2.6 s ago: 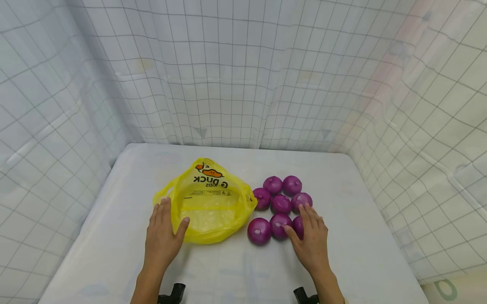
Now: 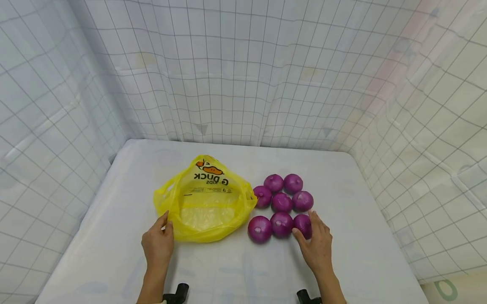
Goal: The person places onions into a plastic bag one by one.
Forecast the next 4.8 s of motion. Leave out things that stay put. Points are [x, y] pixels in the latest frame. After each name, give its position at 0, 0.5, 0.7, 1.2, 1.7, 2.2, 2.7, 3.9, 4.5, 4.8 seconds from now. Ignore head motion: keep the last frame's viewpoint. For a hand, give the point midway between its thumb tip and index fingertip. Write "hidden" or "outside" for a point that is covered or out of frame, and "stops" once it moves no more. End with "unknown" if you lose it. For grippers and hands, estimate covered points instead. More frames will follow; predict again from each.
purple onion: [303, 225] [303, 225] [303, 225] [303, 225] [303, 225] [303, 225] [303, 226] [285, 205] [255, 195] [239, 192]
right hand: [293, 220] [294, 220] [293, 220] [293, 221] [297, 223] [296, 223] [296, 224] [278, 204] [247, 194] [231, 191]

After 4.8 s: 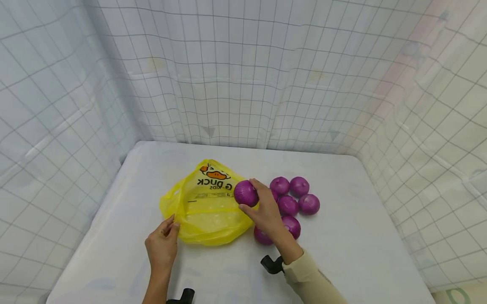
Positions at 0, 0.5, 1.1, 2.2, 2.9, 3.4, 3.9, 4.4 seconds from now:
purple onion: [246, 193] [230, 191] [217, 197] [213, 205] [214, 209] stops
right hand: [238, 193] [221, 190] [208, 195] [204, 202] [204, 205] [208, 198] [240, 186] [265, 195]

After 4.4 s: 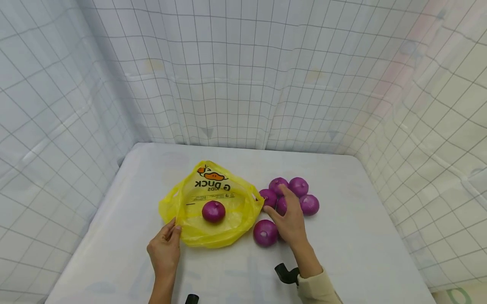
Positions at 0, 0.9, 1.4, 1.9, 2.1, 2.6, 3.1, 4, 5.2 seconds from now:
purple onion: [288, 229] [288, 229] [288, 229] [288, 229] [288, 229] [288, 230] [287, 230] [292, 224] [268, 202]
right hand: [264, 196] [284, 215] [287, 218] [287, 222] [286, 223] [283, 226] [282, 226] [287, 221] [262, 199]

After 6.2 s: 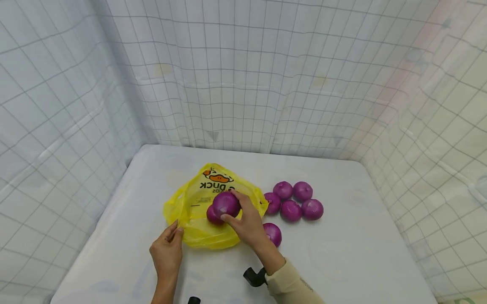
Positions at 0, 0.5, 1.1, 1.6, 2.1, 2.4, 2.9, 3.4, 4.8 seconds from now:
purple onion: [226, 205] [209, 209] [203, 206] [202, 210] stops
right hand: [218, 203] [201, 206] [194, 204] [194, 208] [196, 209] [198, 206] [211, 199] [233, 197] [261, 225]

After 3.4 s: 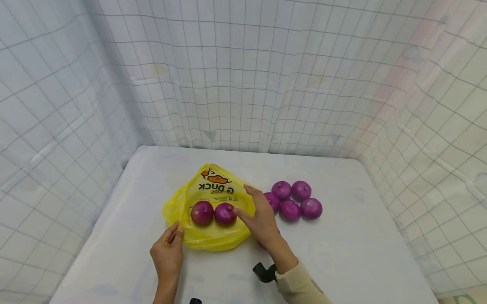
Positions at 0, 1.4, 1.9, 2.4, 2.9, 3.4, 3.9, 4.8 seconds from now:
purple onion: [268, 237] [268, 237] [267, 235] [267, 236] [267, 236] [271, 230] [271, 223] [232, 205]
right hand: [232, 198] [260, 225] [259, 229] [259, 230] [259, 229] [262, 225] [263, 217] [222, 200]

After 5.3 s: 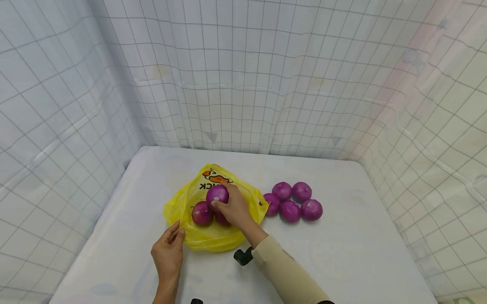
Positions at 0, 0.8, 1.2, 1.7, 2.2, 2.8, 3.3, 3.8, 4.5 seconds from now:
left hand: [174, 224] [173, 223] [172, 223] [174, 221] [178, 217] stops
right hand: [209, 192] [206, 187] [206, 193] [205, 190] [242, 190] [286, 191] [303, 199] [304, 202] [303, 204]

